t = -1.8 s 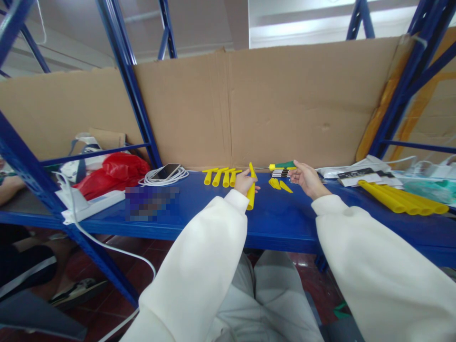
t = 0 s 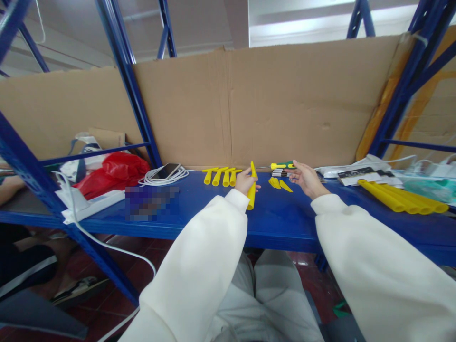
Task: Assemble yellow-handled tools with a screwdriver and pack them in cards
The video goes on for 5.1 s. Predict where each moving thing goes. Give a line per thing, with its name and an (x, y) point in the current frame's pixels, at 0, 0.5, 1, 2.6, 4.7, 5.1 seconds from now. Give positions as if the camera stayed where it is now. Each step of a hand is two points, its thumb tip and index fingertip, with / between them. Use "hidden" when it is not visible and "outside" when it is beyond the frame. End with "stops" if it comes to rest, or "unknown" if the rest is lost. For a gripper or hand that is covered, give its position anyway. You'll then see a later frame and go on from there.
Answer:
green and yellow screwdriver: (283, 166) (285, 166) (288, 177) (295, 191) stops
left hand: (258, 179)/(252, 165) (260, 177)/(254, 165) (256, 179)/(250, 165) (253, 186)/(252, 175) (256, 182)/(263, 180) (257, 182)/(263, 180)
right hand: (289, 158)/(293, 165) (295, 158)/(298, 164) (294, 164)/(296, 168) (299, 178)/(308, 181) unknown

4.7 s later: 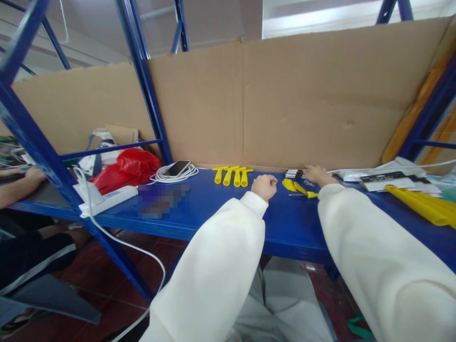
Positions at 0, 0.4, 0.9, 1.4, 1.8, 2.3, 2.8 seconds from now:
black and white packaging card: (298, 172) (298, 172) (298, 172) (301, 161) (294, 161) (283, 164) (278, 161)
left hand: (271, 183)/(278, 182) (271, 183)/(278, 182) (272, 183)/(279, 182) (272, 183)/(279, 182) (271, 180)/(273, 169) (273, 170)/(276, 172) (265, 171)/(270, 169)

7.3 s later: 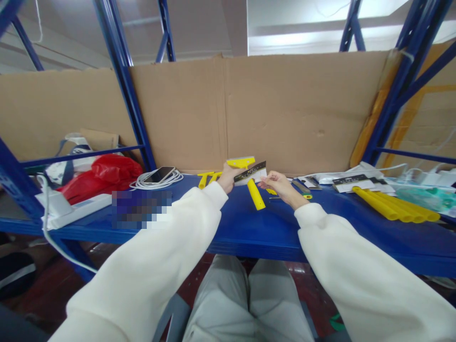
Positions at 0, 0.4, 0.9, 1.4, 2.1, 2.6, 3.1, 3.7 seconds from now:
yellow T-shaped scraper: (252, 184) (259, 189) (275, 190) (276, 192) (275, 195) (272, 195) (266, 194) (268, 202)
black and white packaging card: (251, 174) (257, 168) (262, 166) (262, 171) (258, 174) (254, 176) (248, 177) (246, 184)
left hand: (252, 163)/(247, 161) (256, 167)/(251, 163) (250, 152)/(255, 162) (249, 176)/(246, 170) (249, 179)/(248, 181) (247, 178)/(248, 179) (242, 176)/(243, 176) (245, 178)/(247, 181)
right hand: (259, 177)/(267, 181) (262, 169)/(271, 175) (271, 169)/(277, 170) (272, 174)/(277, 170) (270, 176)/(272, 172) (268, 173)/(269, 172) (259, 181)/(262, 178) (255, 194)/(253, 188)

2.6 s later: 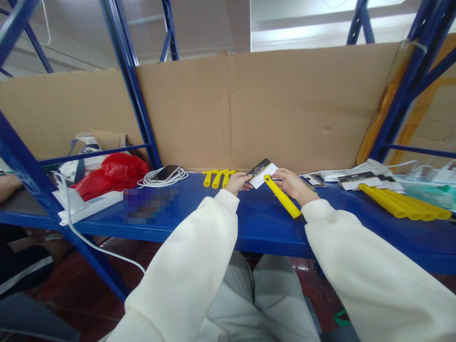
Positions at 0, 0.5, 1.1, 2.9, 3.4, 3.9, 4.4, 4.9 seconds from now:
yellow T-shaped scraper: (279, 192) (272, 191) (274, 199) hidden (398, 196) (403, 195) (410, 194) (410, 194)
black and white packaging card: (261, 173) (255, 174) (252, 182) hidden (375, 178) stops
left hand: (253, 175)/(253, 177) (247, 173)/(248, 173) (250, 176)/(252, 178) (256, 182)/(257, 183) (256, 183)/(258, 184) (256, 182)/(258, 185) (246, 192)/(243, 184) (243, 191)/(240, 183)
right hand: (273, 171)/(274, 170) (265, 179)/(267, 175) (260, 191)/(259, 186) unknown

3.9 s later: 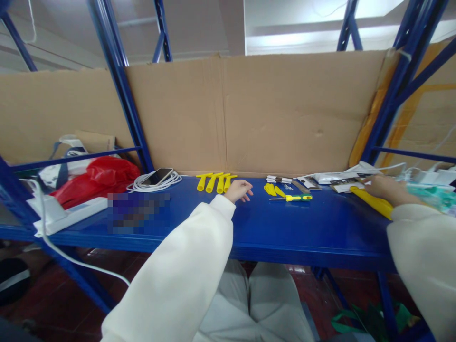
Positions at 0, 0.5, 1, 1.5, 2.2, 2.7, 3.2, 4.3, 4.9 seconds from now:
yellow T-shaped scraper: (227, 181) (227, 181) (227, 181) (235, 183) (247, 189) (244, 188) (244, 189) (250, 198) (250, 199)
left hand: (251, 186)/(253, 189) (241, 197)/(238, 188) (238, 195)/(235, 187) (238, 189)/(242, 191) (243, 187)/(241, 194) (241, 190)/(238, 187) (238, 192)/(240, 189) (247, 192)/(241, 195) (247, 192)/(244, 196)
right hand: (362, 183)/(359, 183) (305, 170)/(302, 171) (285, 182)/(282, 183) (285, 183)/(283, 186) (285, 186)/(283, 189) (285, 186)/(281, 190) (280, 195)/(280, 196) (299, 184)/(308, 187) (294, 184)/(311, 187)

